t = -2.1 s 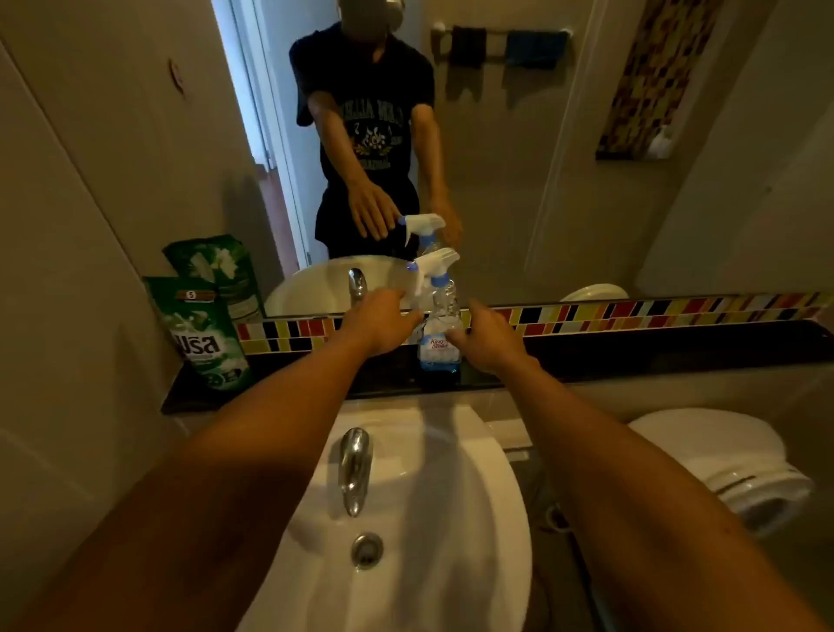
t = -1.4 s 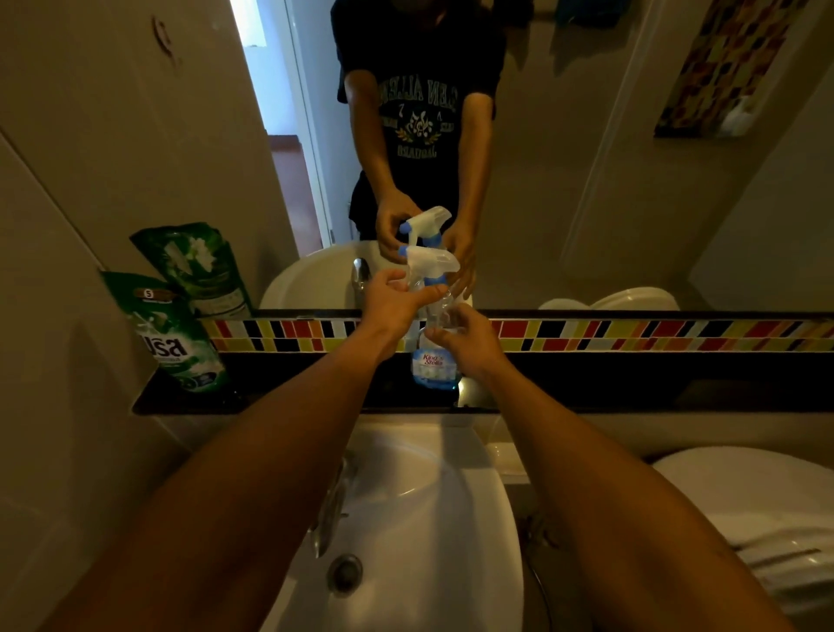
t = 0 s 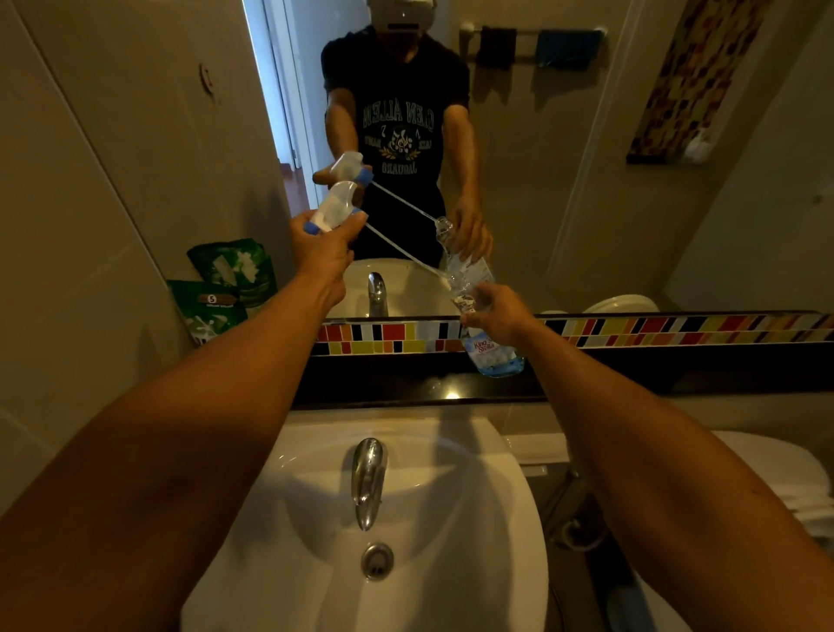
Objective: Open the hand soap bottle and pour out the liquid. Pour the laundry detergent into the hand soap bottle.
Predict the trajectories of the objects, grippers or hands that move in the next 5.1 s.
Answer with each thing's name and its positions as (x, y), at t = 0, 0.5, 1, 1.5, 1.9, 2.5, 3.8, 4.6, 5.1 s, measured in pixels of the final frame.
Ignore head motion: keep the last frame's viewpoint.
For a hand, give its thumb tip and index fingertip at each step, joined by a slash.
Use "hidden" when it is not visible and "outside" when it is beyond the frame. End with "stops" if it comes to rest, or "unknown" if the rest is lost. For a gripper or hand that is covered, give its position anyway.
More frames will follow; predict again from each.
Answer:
clear plastic bottle with blue label: (486, 332) (486, 329) (470, 316) (457, 337) (454, 341) (445, 343) (431, 334) stops
white and blue spray nozzle with tube: (338, 208) (300, 227) (287, 265) (310, 335) (315, 351) (327, 366) (321, 366) (321, 366) hidden
green laundry detergent pouch: (206, 314) (206, 314) (206, 314) (206, 314) (206, 314) (206, 314) (211, 332) (214, 334) (232, 330)
left hand: (362, 215)/(326, 209) (328, 228)/(297, 230) (306, 259)/(282, 264) (314, 341)/(313, 338) (316, 357)/(313, 355) (321, 373)/(316, 376) (221, 346)/(218, 341) (177, 319)/(180, 304) (195, 311)/(202, 306)
right hand: (464, 319)/(468, 298) (468, 312)/(473, 293) (461, 298)/(465, 282) (448, 318)/(456, 303) (451, 321)/(462, 302) (441, 325)/(449, 304) (311, 336)/(324, 310) (255, 338)/(249, 338) (274, 331)/(275, 336)

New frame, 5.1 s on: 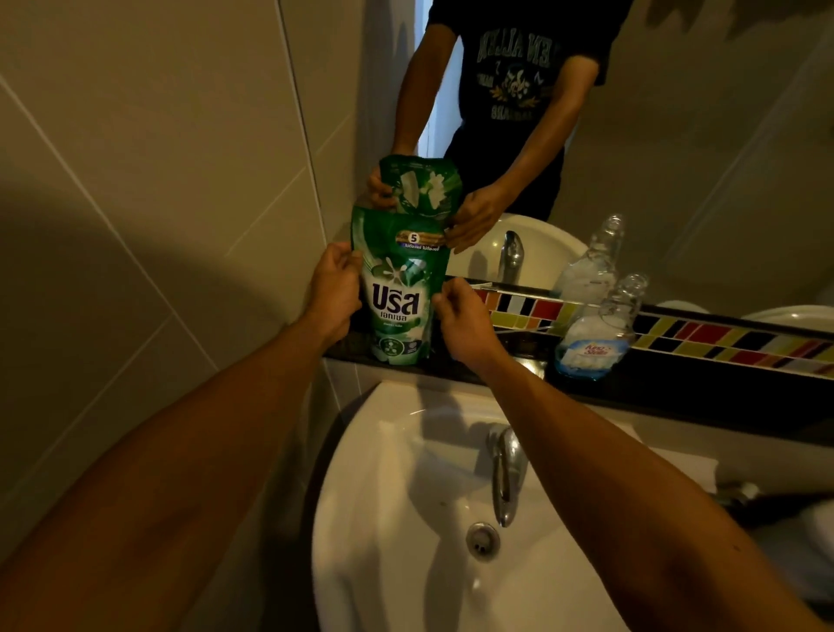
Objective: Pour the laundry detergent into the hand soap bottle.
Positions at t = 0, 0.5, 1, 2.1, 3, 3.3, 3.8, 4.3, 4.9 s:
green laundry detergent pouch: (399, 287) (521, 290) (555, 302) (531, 300) (534, 297) (537, 298) (533, 295) (534, 290) (532, 287)
left hand: (358, 258)/(365, 252) (495, 236)/(503, 232) (551, 241)/(558, 243) (555, 239)/(550, 241) (569, 230)/(565, 233) (573, 229)/(568, 232) (572, 227)/(568, 232) (570, 221)/(566, 227) (568, 220)/(566, 226)
right hand: (438, 294)/(436, 298) (577, 311)/(574, 319) (629, 330)/(622, 337) (599, 326)/(587, 330) (600, 323)/(588, 327) (608, 325)/(601, 329) (601, 322)/(590, 325) (604, 318)/(598, 325) (602, 317)/(596, 321)

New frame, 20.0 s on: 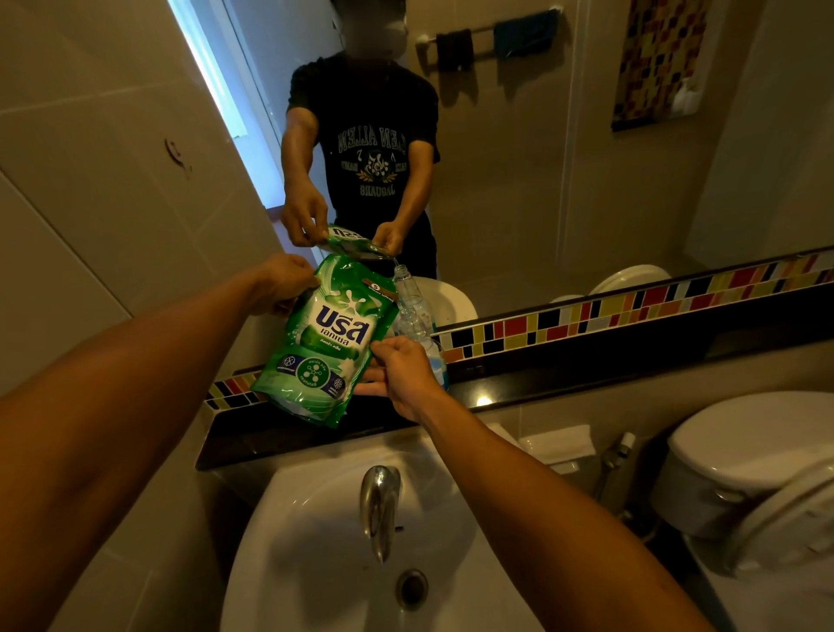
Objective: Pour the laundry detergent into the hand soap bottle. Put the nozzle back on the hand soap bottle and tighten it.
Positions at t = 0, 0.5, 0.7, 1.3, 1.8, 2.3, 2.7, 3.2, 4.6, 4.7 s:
clear plastic bottle with blue label: (420, 334) (420, 334) (420, 334) (420, 334) (420, 334) (420, 334) (420, 334) (420, 334) (420, 334) (417, 362)
green laundry detergent pouch: (330, 336) (331, 337) (331, 337) (346, 347) (349, 344) (281, 370) (222, 395) (213, 390) stops
left hand: (317, 280)/(315, 289) (318, 281)/(316, 290) (317, 281)/(316, 290) (323, 293)/(323, 298) (308, 301)/(314, 303) (225, 362)/(229, 359) (165, 392)/(170, 391) (156, 386)/(166, 384) (320, 400)/(305, 403) (322, 397)/(310, 403)
right hand: (369, 345)/(362, 350) (371, 346)/(362, 349) (371, 346)/(364, 349) (384, 349)/(383, 353) (384, 343)/(382, 350) (325, 358)/(320, 363) (269, 381)/(259, 383) (255, 377)/(252, 382) (403, 358)/(445, 329) (406, 355)/(437, 321)

